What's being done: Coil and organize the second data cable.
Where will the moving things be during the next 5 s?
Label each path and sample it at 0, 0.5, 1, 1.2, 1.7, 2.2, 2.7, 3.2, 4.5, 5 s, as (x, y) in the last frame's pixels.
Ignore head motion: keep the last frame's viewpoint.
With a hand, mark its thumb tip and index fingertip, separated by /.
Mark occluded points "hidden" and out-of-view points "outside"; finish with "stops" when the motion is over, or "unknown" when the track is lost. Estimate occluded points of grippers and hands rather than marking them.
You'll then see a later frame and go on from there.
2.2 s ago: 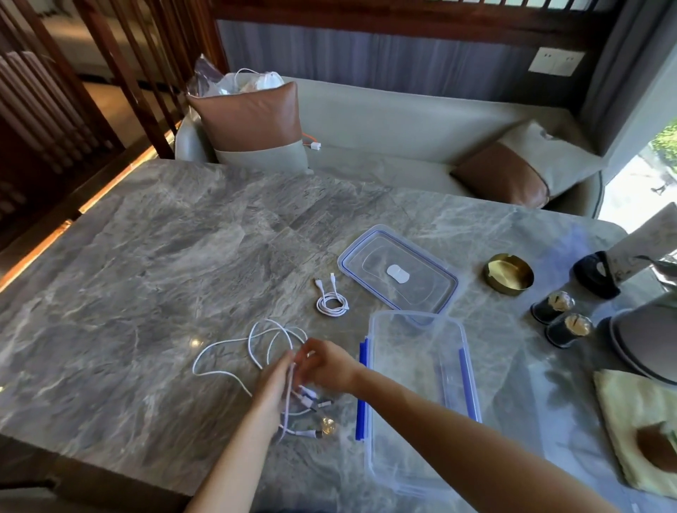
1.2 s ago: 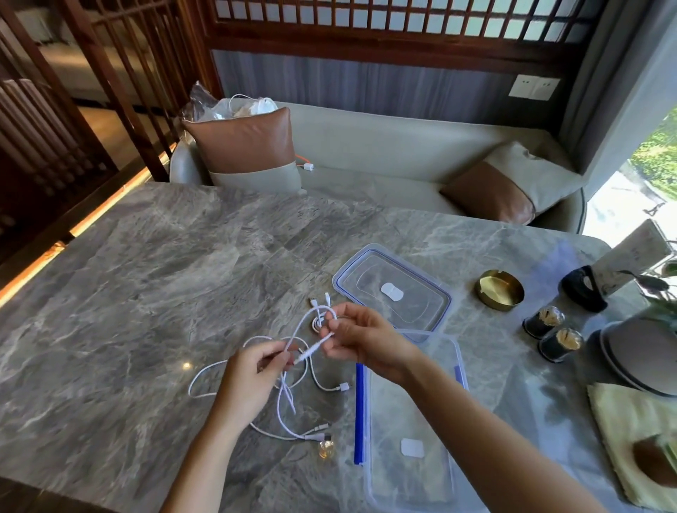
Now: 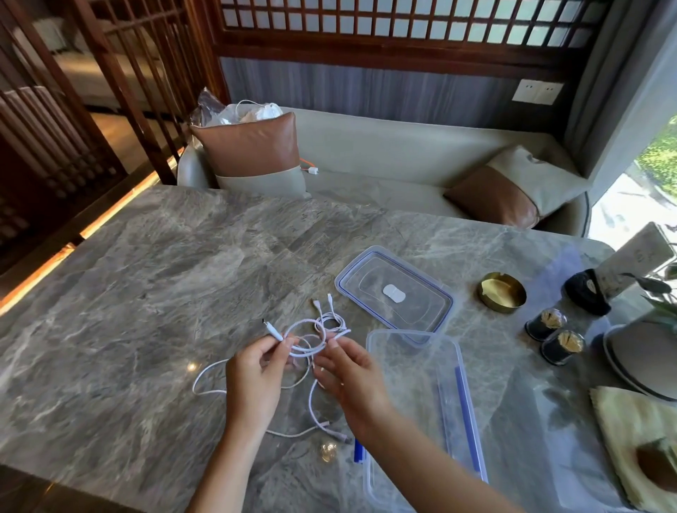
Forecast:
white data cable: (305, 343) (304, 377) (307, 378) (312, 371) (293, 332) (302, 337) (309, 342) (323, 351) (319, 337) (313, 333)
left hand: (289, 338)/(301, 340) (299, 372)/(277, 387) (308, 362)/(303, 363) (306, 368)/(302, 364) (288, 330)/(290, 335) (291, 340)/(291, 342) (298, 352)/(296, 354) (314, 360)/(298, 340) (307, 328)/(319, 327) (297, 321)/(312, 317)
right hand: (325, 341)/(315, 340) (318, 356)/(308, 353) (319, 365)/(306, 359) (320, 360)/(318, 332) (318, 356)/(307, 400) (328, 339)/(320, 343) (325, 330)/(313, 328) (335, 346)/(327, 346) (335, 329)/(333, 330) (315, 365)/(301, 372)

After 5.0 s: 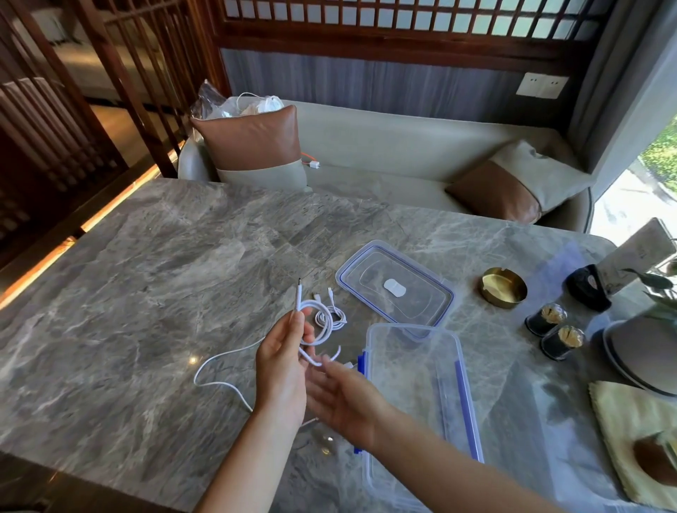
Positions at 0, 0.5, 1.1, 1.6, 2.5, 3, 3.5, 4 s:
white data cable: (314, 326) (321, 340) (321, 355) (330, 358) (318, 328) (320, 329) (329, 343) (302, 318)
left hand: (299, 313)/(313, 310) (308, 326)/(320, 329) (312, 337)/(320, 318) (326, 349)/(315, 344) (307, 320)/(317, 334) (307, 322)/(316, 339) (315, 331)/(327, 349) (283, 306)/(296, 319)
right hand: (316, 357)/(302, 364) (333, 333)/(314, 337) (327, 347)/(331, 369) (337, 341)/(345, 362) (334, 321)/(337, 355) (339, 316)/(317, 331) (335, 324)/(336, 340) (370, 307)/(362, 326)

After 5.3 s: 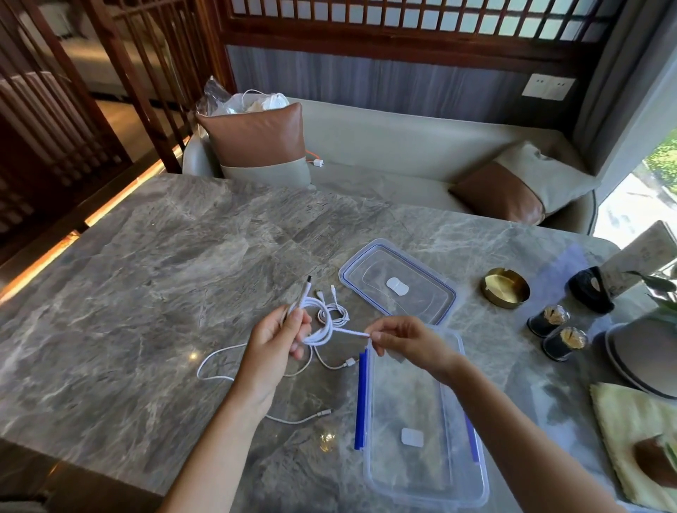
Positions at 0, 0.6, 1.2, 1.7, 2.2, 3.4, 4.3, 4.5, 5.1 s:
white data cable: (316, 322) (327, 323) (323, 327) (345, 344) (344, 361) (345, 346) (331, 344) (325, 345) (321, 329)
left hand: (298, 309)/(308, 323) (310, 314)/(313, 344) (316, 318)/(324, 347) (345, 336)/(351, 360) (338, 343)/(343, 371) (337, 341)/(349, 324) (332, 342)/(326, 328) (329, 346)/(320, 328) (325, 335)/(323, 333)
right hand: (370, 334)/(364, 337) (409, 290)/(394, 283) (345, 343)/(358, 344) (348, 343)/(345, 350) (367, 317)/(364, 306) (339, 351)/(337, 346) (332, 346)/(341, 327) (328, 348)/(336, 329) (332, 327)/(332, 323)

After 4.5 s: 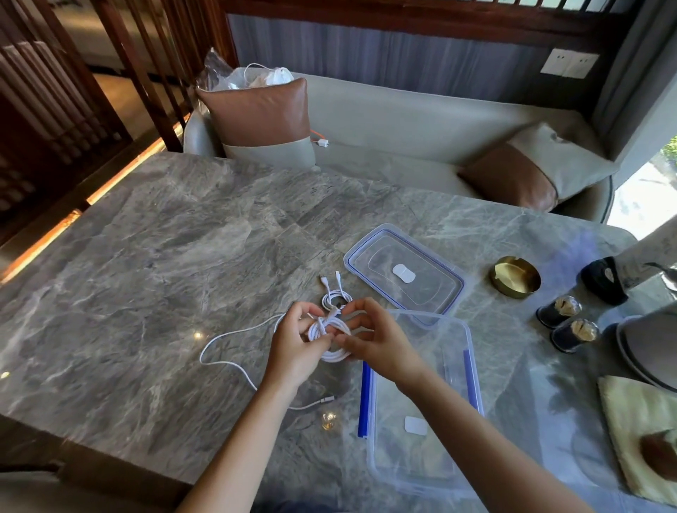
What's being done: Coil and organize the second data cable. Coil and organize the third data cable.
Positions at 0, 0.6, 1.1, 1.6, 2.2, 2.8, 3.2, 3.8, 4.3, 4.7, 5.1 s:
white data cable: (330, 335) (326, 318) (302, 290) stops
off-white data cable: (254, 349) (254, 349) (254, 349) (254, 349) (281, 337) (318, 350) (321, 346) (317, 329) (325, 331) (331, 358) (339, 367)
left hand: (333, 335)/(325, 317) (330, 323)/(328, 321) (299, 293)/(301, 291) (289, 294)/(279, 281) (289, 387)/(292, 381) (308, 374)/(321, 359) (308, 341)/(313, 333) (307, 328)/(311, 313) (318, 327)/(326, 313) (323, 365)/(326, 328) (338, 378)/(357, 339)
right hand: (333, 337)/(341, 319) (336, 315)/(337, 311) (322, 306)/(319, 298) (300, 371)/(293, 368) (316, 375)/(306, 372) (318, 363)/(327, 353) (324, 348)/(329, 360) (336, 344)/(316, 355) (342, 344)/(326, 337) (329, 358)/(324, 350) (344, 373)/(333, 376)

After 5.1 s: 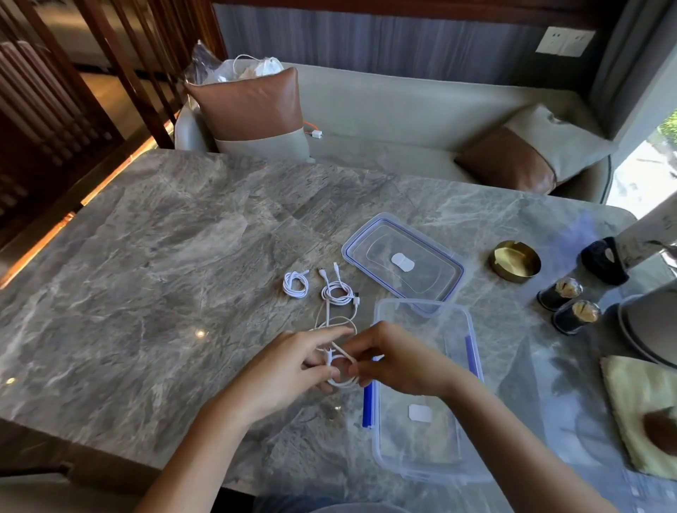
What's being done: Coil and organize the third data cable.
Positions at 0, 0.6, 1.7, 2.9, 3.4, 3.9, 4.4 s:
off-white data cable: (338, 358) (339, 343) (336, 359) (314, 299) (319, 310) (330, 336) (335, 359)
left hand: (339, 369)/(357, 329) (337, 327)/(346, 327) (334, 364)/(338, 331) (302, 292)/(316, 290) (303, 302)/(318, 299) (321, 329)/(337, 329) (336, 346)/(359, 287)
right hand: (345, 364)/(334, 367) (347, 327)/(350, 322) (339, 366)/(331, 366) (347, 306)/(323, 351) (326, 330)/(311, 322) (337, 336)/(323, 329) (339, 354)/(333, 353)

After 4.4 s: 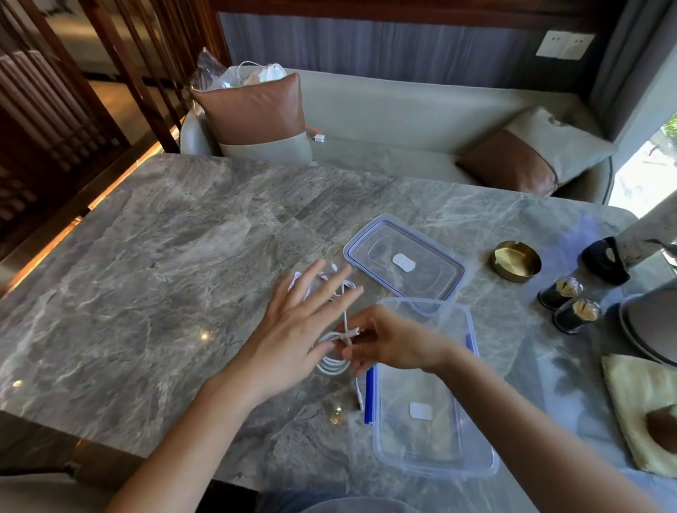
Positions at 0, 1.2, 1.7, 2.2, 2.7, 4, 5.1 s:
off-white data cable: (335, 353) (335, 327) (325, 312) (335, 337) (349, 347) (347, 329) (360, 351)
left hand: (336, 342)/(359, 284) (324, 316)/(329, 319) (304, 295)/(317, 305) (329, 317)/(346, 331) (353, 335)/(348, 320) (335, 312)/(334, 344) (362, 334)/(353, 359)
right hand: (339, 350)/(333, 349) (338, 329)/(351, 319) (339, 336)/(325, 346) (336, 333)/(320, 324) (354, 346)/(342, 329) (350, 327)/(354, 302) (366, 345)/(364, 350)

